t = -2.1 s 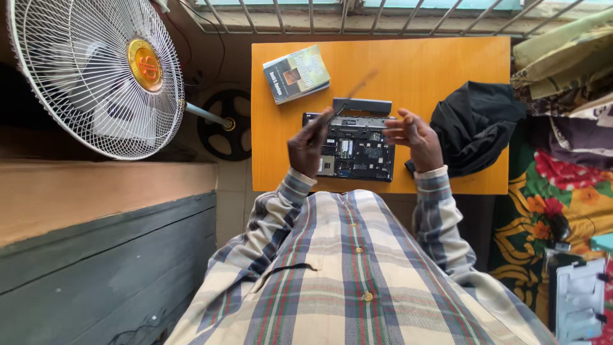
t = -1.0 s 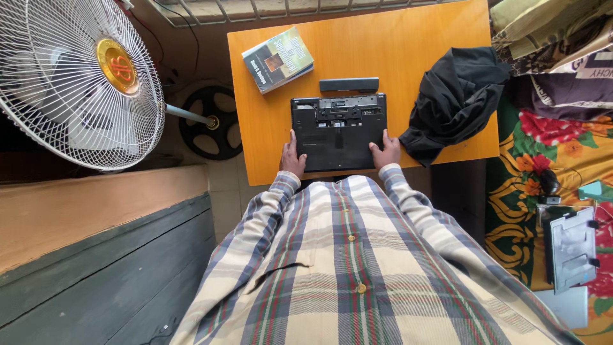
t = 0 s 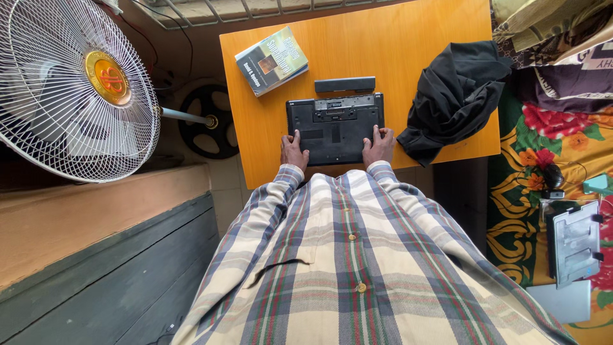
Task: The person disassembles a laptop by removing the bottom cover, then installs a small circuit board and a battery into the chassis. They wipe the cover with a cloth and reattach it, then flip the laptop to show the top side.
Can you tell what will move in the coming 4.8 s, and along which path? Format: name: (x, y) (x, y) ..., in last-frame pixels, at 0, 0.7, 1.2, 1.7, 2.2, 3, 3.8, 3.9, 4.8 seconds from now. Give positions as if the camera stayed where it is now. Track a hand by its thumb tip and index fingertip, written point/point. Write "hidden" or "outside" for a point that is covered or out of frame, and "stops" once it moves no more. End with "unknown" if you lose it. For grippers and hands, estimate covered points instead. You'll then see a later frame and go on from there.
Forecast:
black laptop bottom cover: (336, 141) (335, 139) (337, 137) (336, 137) (336, 136) (333, 130) (334, 126) (332, 128) (340, 133)
left hand: (306, 152)/(296, 131) (309, 154)/(296, 130) (313, 156)/(298, 124) (314, 160)/(298, 125) (314, 160)/(299, 125) (318, 113)/(287, 90) (320, 112)/(286, 89) (320, 113)/(286, 92) (306, 140)/(286, 124)
right hand: (366, 140)/(375, 127) (363, 140)/(373, 126) (353, 160)/(370, 124) (355, 160)/(368, 124) (356, 158)/(369, 122) (343, 109)/(370, 83) (341, 107)/(366, 90) (341, 106)/(366, 90) (363, 141)/(392, 123)

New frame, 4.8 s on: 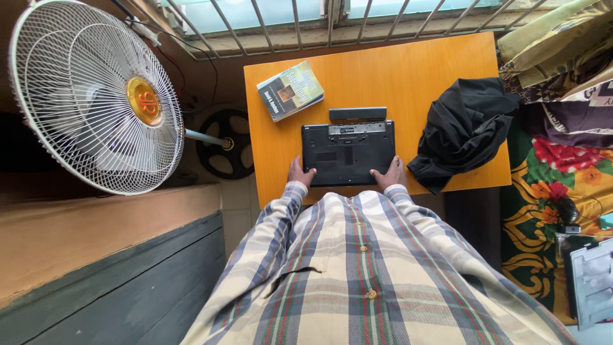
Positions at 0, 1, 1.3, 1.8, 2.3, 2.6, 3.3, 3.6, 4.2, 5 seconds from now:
black laptop bottom cover: (349, 162) (338, 149) (338, 149) (338, 149) (338, 149) (338, 149) (338, 149) (338, 149) (350, 159) (349, 162)
HP laptop: (349, 153) (338, 142) (338, 142) (338, 142) (338, 142) (338, 142) (338, 142) (338, 142) (351, 151) (350, 153)
paperback book: (290, 90) (283, 92) (277, 89) (275, 90) (278, 87) (279, 86) (283, 82) (290, 88) stops
left hand: (316, 167)/(297, 151) (308, 110)/(296, 63) (303, 108)/(295, 62) (297, 108)/(288, 61) (294, 110)/(297, 62) (295, 108)/(297, 61) (302, 102)/(296, 62) (312, 139)/(295, 110) (322, 152)/(304, 135) (325, 150)/(304, 140)
right hand: (371, 170)/(399, 154) (366, 180)/(393, 153) (362, 173)/(388, 145) (357, 169)/(383, 141) (356, 161)/(384, 134) (356, 159)/(385, 132) (361, 155)/(390, 130) (366, 161)/(393, 134) (363, 153)/(403, 151) (377, 144)/(397, 139)

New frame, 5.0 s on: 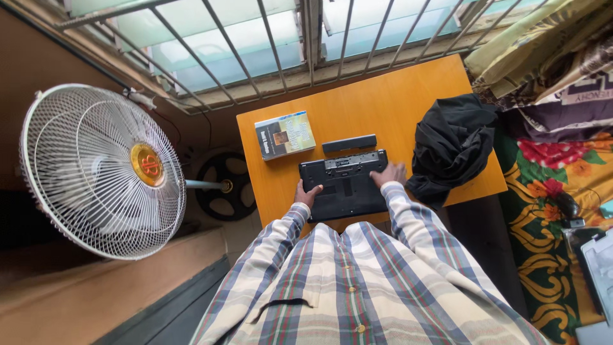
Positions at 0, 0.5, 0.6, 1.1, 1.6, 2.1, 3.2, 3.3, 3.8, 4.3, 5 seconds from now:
black laptop battery: (350, 144) (346, 142) (345, 141) (340, 149) (341, 152) (341, 156) (348, 160) (347, 161) (344, 161) (348, 160) (350, 160)
left hand: (322, 187)/(301, 179) (343, 213)/(335, 182) (343, 211)/(337, 180) (339, 209)/(331, 172) (340, 210)/(332, 173) (339, 211)/(333, 175) (344, 216)/(337, 179) (343, 215)/(336, 178) (340, 216)/(333, 179) (332, 191)/(327, 152) (334, 191)/(330, 153)
right hand: (370, 174)/(389, 166) (345, 147)/(339, 132) (345, 147)/(339, 135) (347, 154)/(337, 143) (346, 160)/(338, 146) (348, 161)/(339, 147) (350, 182)/(351, 153) (355, 196)/(353, 154) (355, 196)/(350, 154) (381, 187)/(375, 147) (378, 186)/(375, 149)

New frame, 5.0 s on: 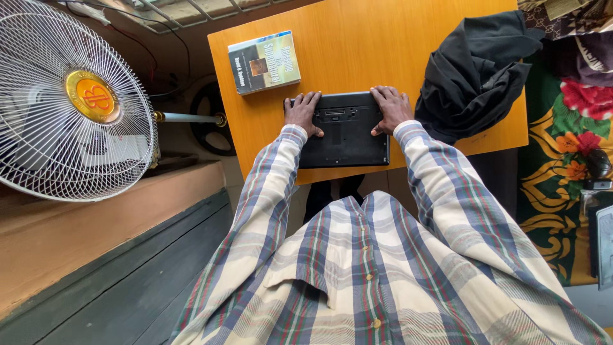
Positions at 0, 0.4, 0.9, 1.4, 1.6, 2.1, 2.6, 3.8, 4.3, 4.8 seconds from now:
black laptop battery: (344, 100) (342, 102) (341, 101) (340, 103) (341, 103) (340, 109) (342, 110) (344, 112) (345, 115) (351, 114)
left hand: (321, 137)/(318, 91) (330, 126)/(316, 93) (324, 122)/(316, 96) (322, 122)/(317, 96) (322, 123)/(317, 95) (322, 125)/(318, 99) (325, 148)/(319, 100) (326, 131)/(324, 107) stops
right hand: (372, 133)/(372, 87) (343, 122)/(367, 89) (348, 122)/(366, 89) (343, 123)/(367, 90) (342, 126)/(367, 88) (357, 147)/(362, 97) (366, 155)/(365, 99) (350, 130)/(365, 105) (350, 131)/(368, 106) (370, 130)/(387, 108)

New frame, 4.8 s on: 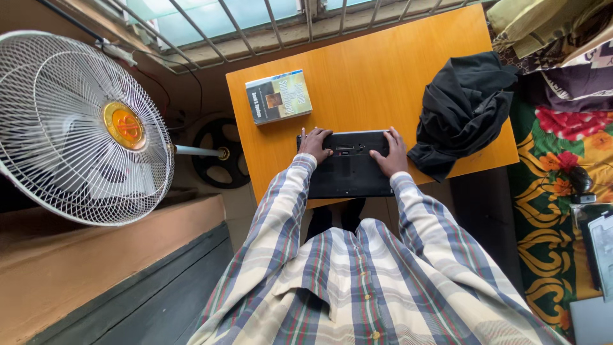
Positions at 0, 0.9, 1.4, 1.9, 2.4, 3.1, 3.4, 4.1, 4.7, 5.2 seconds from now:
black laptop bottom cover: (349, 172) (349, 172) (349, 172) (349, 172) (343, 189) (344, 198) (325, 190) hidden hidden hidden
HP laptop: (348, 165) (348, 165) (348, 165) (348, 165) (342, 183) (345, 193) (325, 187) (264, 197) (284, 175) (289, 168)
black laptop battery: (353, 138) (348, 138) (347, 139) (354, 142) (351, 150) (355, 142) (339, 126) hidden hidden hidden
left hand: (331, 153)/(330, 131) (335, 156)/(333, 132) (338, 157)/(335, 134) (320, 156)/(305, 136) (319, 179)/(298, 170) (334, 173)/(325, 171) (343, 163)/(334, 154) (319, 169)/(314, 162) (277, 188)/(273, 183) (272, 202)/(271, 194)
right hand: (371, 152)/(385, 131) (353, 181)/(347, 131) (353, 180)/(346, 131) (365, 178)/(393, 149) (376, 182)/(399, 181) (374, 201)/(379, 191) (351, 188)/(359, 174) (296, 205)/(307, 184) (330, 160)/(344, 158) (323, 139)/(331, 146)

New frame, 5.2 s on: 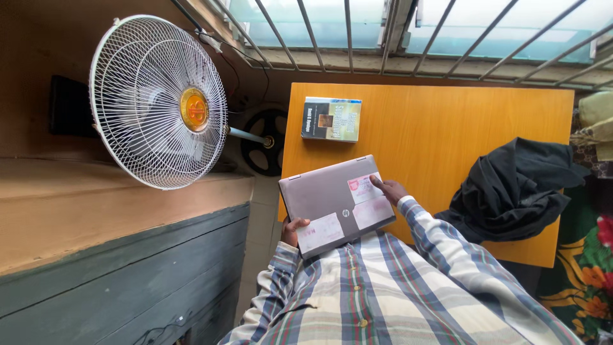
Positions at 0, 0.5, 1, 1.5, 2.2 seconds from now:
HP laptop: (338, 204) (343, 149) (336, 121) (337, 122) (332, 120)
left hand: (305, 221)/(306, 212) (305, 150)/(298, 147) (302, 120)/(293, 115) (302, 121)/(293, 114) (304, 134)/(284, 116)
right hand: (371, 177)/(375, 185) (381, 140)/(392, 153) (376, 110)/(387, 127) (375, 112)/(385, 128) (362, 128)/(384, 114)

